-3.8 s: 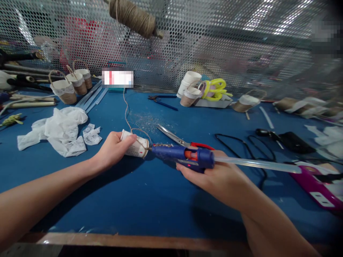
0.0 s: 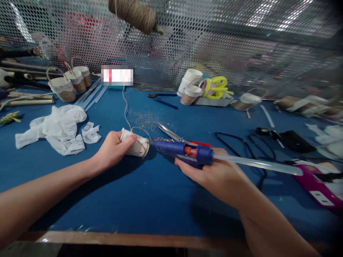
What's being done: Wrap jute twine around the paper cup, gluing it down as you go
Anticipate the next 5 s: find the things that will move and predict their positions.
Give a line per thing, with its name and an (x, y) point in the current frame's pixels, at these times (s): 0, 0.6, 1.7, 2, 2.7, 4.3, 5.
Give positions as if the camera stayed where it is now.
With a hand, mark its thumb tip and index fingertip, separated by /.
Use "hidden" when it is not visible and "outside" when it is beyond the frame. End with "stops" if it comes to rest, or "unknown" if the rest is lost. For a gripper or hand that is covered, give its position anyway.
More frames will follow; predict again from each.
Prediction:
blue hot glue gun: (188, 152) (192, 152) (198, 153) (197, 153) (199, 153) hidden (200, 156)
left hand: (139, 136)/(139, 146) (138, 138)/(139, 149) (137, 142)/(131, 159) (138, 144)/(129, 160) (141, 147)/(137, 161) (138, 143)/(130, 160) (135, 137)/(134, 152)
right hand: (192, 159)/(177, 160) (200, 160)/(180, 160) (201, 162)/(181, 161) (200, 161)/(183, 161) (205, 161)/(183, 161) unknown

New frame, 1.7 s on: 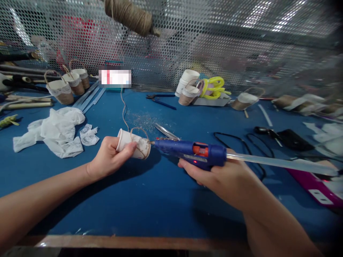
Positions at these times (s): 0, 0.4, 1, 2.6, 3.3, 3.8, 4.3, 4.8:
white paper cup: (135, 145) (136, 146) (136, 146) (135, 144) (133, 142) (132, 141) (133, 144) (141, 156)
blue hot glue gun: (195, 153) (195, 153) (196, 153) hidden (197, 156) (200, 126) (180, 118) (185, 123)
left hand: (135, 144)/(129, 160) (135, 145)/(127, 162) (138, 149)/(135, 163) (135, 144)/(128, 161) (132, 139)/(132, 153) (133, 138)/(136, 150) (133, 140)/(136, 154) (142, 161)/(132, 175)

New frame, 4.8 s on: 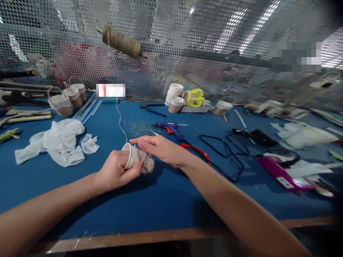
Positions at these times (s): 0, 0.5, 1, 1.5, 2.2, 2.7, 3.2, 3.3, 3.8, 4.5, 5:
white paper cup: (139, 158) (136, 157) (138, 159) (140, 162) (139, 160) (138, 159) (138, 159) (137, 159) (138, 159) (132, 150) (132, 150)
jute twine strand: (128, 141) (135, 143) (149, 129) (147, 128) (148, 131) (147, 133) (148, 133) stops
left hand: (140, 162)/(132, 176) (141, 162)/(134, 175) (141, 150)/(142, 162) (143, 155)/(143, 166) (140, 155)/(135, 173) (139, 155)/(132, 173) (140, 153)/(129, 171) (139, 152)/(131, 170) (139, 152)/(131, 170) (132, 139)/(134, 148) (131, 141)/(132, 152)
right hand: (136, 141)/(129, 144) (135, 151)/(133, 149) (153, 137)/(154, 136) (151, 138)/(152, 138) (148, 143)/(150, 142) (146, 145)/(148, 145) (145, 146)/(146, 146) (145, 145)/(146, 146) (145, 146)/(147, 147) (153, 135)/(154, 141) (146, 155)/(146, 156)

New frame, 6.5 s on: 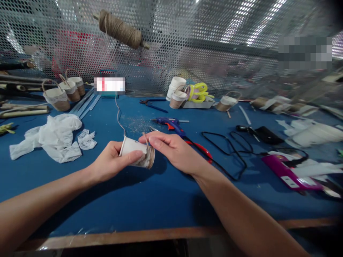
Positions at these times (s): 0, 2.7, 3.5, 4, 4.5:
white paper cup: (138, 153) (130, 142) stops
blue hot glue gun: (171, 124) (179, 147) (180, 150) (180, 147) (181, 150)
jute twine strand: (146, 139) (122, 129) stops
left hand: (142, 153)/(143, 158) (128, 132)/(131, 146) (128, 133)/(132, 146) (130, 135)/(132, 151) (129, 135)/(132, 148)
right hand: (149, 139)/(140, 142) (176, 153)/(169, 158) (187, 155)/(170, 157) (182, 152)/(172, 157) (192, 157)/(170, 156)

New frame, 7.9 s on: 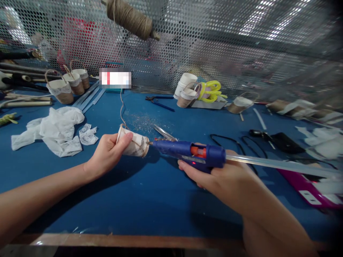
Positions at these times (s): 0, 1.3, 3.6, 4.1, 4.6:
white paper cup: (134, 143) (134, 145) (134, 142) (136, 147) (139, 152)
blue hot glue gun: (194, 153) (195, 152) (198, 153) (200, 113) (195, 115)
left hand: (132, 134)/(134, 150) (133, 136)/(134, 151) (130, 136)/(123, 154) (134, 139)/(135, 153) (137, 147)/(130, 166)
right hand: (196, 161)/(181, 164) (195, 159)/(180, 163) (189, 166)/(179, 168) (192, 116)/(192, 125) (160, 120)/(159, 131)

